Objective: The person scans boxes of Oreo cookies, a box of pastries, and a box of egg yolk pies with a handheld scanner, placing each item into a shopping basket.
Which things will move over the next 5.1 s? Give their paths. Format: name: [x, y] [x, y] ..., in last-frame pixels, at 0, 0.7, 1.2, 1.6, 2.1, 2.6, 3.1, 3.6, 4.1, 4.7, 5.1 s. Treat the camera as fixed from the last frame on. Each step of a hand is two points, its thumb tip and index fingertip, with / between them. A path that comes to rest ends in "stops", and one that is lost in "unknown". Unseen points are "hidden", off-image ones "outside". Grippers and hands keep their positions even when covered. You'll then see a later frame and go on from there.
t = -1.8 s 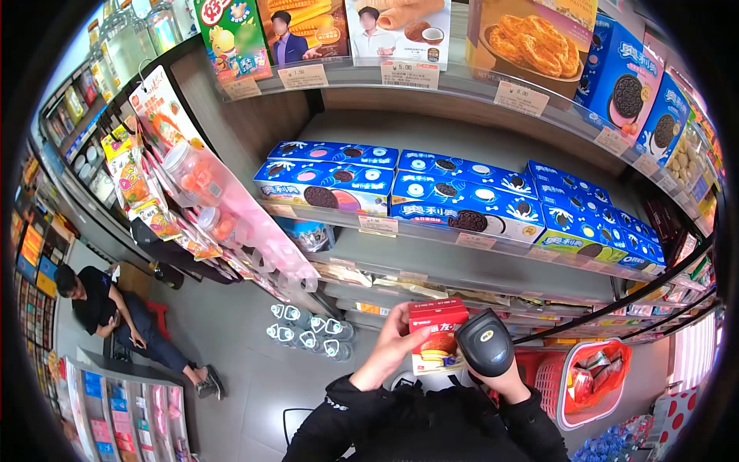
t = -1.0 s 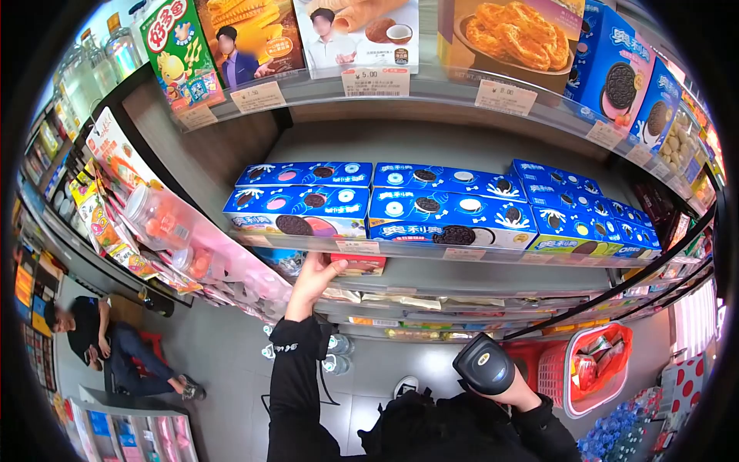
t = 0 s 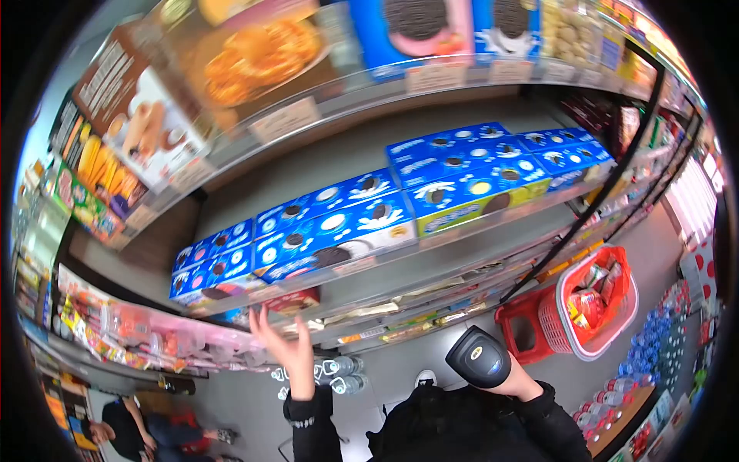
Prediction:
black handheld barcode scanner: [478, 357] [613, 380] [631, 388] [631, 380] [628, 371] [648, 346] [648, 373] [638, 405] [635, 413] [633, 413] [626, 410]
yellow egg yolk pie box: hidden [583, 321] [583, 321] [592, 316] [607, 308] [624, 299] [625, 354] [621, 360] [622, 373] [604, 384] [596, 385]
left hand: [295, 318]/[264, 309] [573, 351]/[576, 346] [596, 310]/[596, 307] [579, 318]/[576, 314] [579, 322]/[575, 314] [614, 282]/[608, 281] [620, 331]/[620, 335] [619, 345]/[626, 343] [618, 358]/[628, 357] [603, 368]/[612, 365] [592, 367]/[606, 364]
right hand: [471, 385]/[470, 353] [606, 395]/[613, 375] [625, 397]/[628, 384] [625, 386]/[629, 377] [622, 376]/[627, 369] [642, 357]/[647, 341] [640, 386]/[648, 361] [631, 422]/[638, 398] [631, 429]/[635, 413] [628, 430]/[632, 410] [623, 430]/[624, 406]

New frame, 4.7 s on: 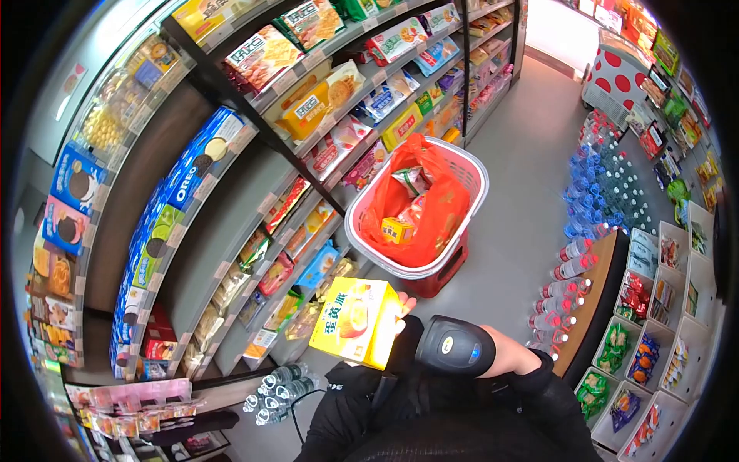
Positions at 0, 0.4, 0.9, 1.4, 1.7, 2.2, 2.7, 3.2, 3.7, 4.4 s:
black handheld barcode scanner: [455, 346] [429, 347] [313, 336] [211, 325] [184, 320] [176, 322] [177, 323] [180, 316] [184, 311] [214, 317]
yellow egg yolk pie box: [357, 322] [335, 329] [262, 333] [198, 327] [175, 333] [178, 319] [158, 322] [165, 319] hidden hidden
left hand: [356, 302]/[384, 289] [331, 307]/[358, 296] [254, 312]/[274, 302] [174, 321]/[192, 310] [157, 329]/[165, 319] [164, 315]/[169, 311] [157, 315]/[145, 321] [166, 316]/[150, 313] [175, 312]/[169, 311] [172, 310]/[164, 312]
right hand: [459, 373]/[447, 343] [438, 377]/[418, 342] [322, 360]/[309, 333] [214, 347]/[209, 325] [189, 345]/[182, 320] [181, 339]/[177, 326] [183, 339]/[177, 323] [187, 334]/[181, 317] [188, 332]/[188, 313] [219, 337]/[210, 313]

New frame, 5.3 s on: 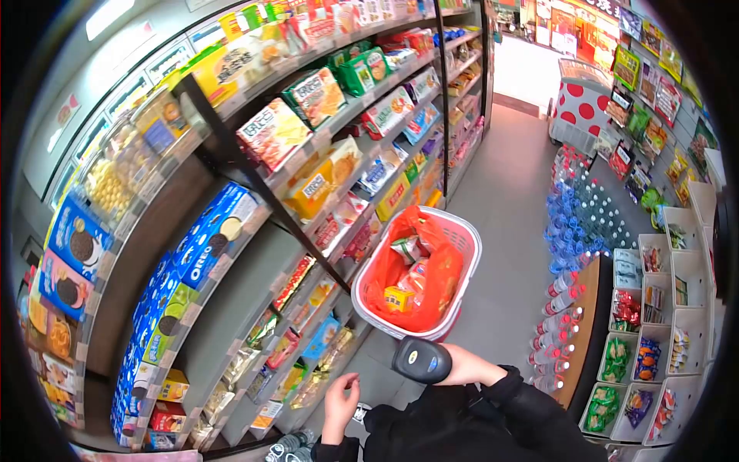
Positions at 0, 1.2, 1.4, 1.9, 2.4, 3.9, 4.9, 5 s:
black handheld barcode scanner: [421, 360] [460, 325] [460, 327] [474, 315] [468, 330] [453, 391] [411, 358] [388, 366]
yellow egg yolk pie box: [397, 300] [394, 274] [395, 275] [388, 251] [408, 323] [386, 361] [317, 403] [300, 414]
left hand: [356, 383]/[355, 376] [411, 297]/[402, 287] [410, 299]/[401, 290] [372, 275]/[380, 267] [375, 337]/[410, 324] [357, 367]/[396, 348] [315, 395]/[336, 384] [305, 402]/[318, 391]
right hand: [428, 384]/[417, 353] [446, 338]/[459, 322] [446, 339]/[460, 328] [461, 334]/[469, 309] [459, 359]/[455, 313] [478, 389]/[465, 378] [415, 389]/[402, 351] [393, 398]/[378, 362]

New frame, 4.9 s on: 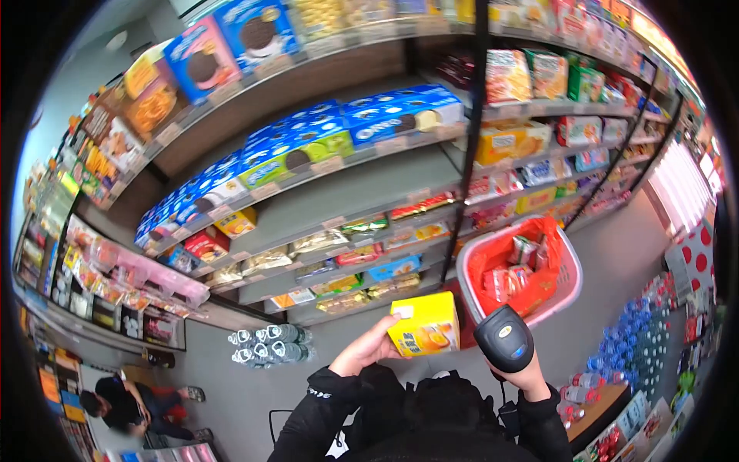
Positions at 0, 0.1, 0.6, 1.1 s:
black handheld barcode scanner: [505, 338] [481, 333] [336, 286] [251, 250]
yellow egg yolk pie box: [424, 325] [410, 326] [293, 283] [221, 243]
left hand: [398, 314]/[415, 317] [383, 315]/[393, 312] [287, 306]/[269, 272] [224, 265]/[213, 234]
right hand: [487, 367]/[501, 328] [463, 362]/[474, 323] [322, 312]/[333, 282] [247, 274]/[247, 247]

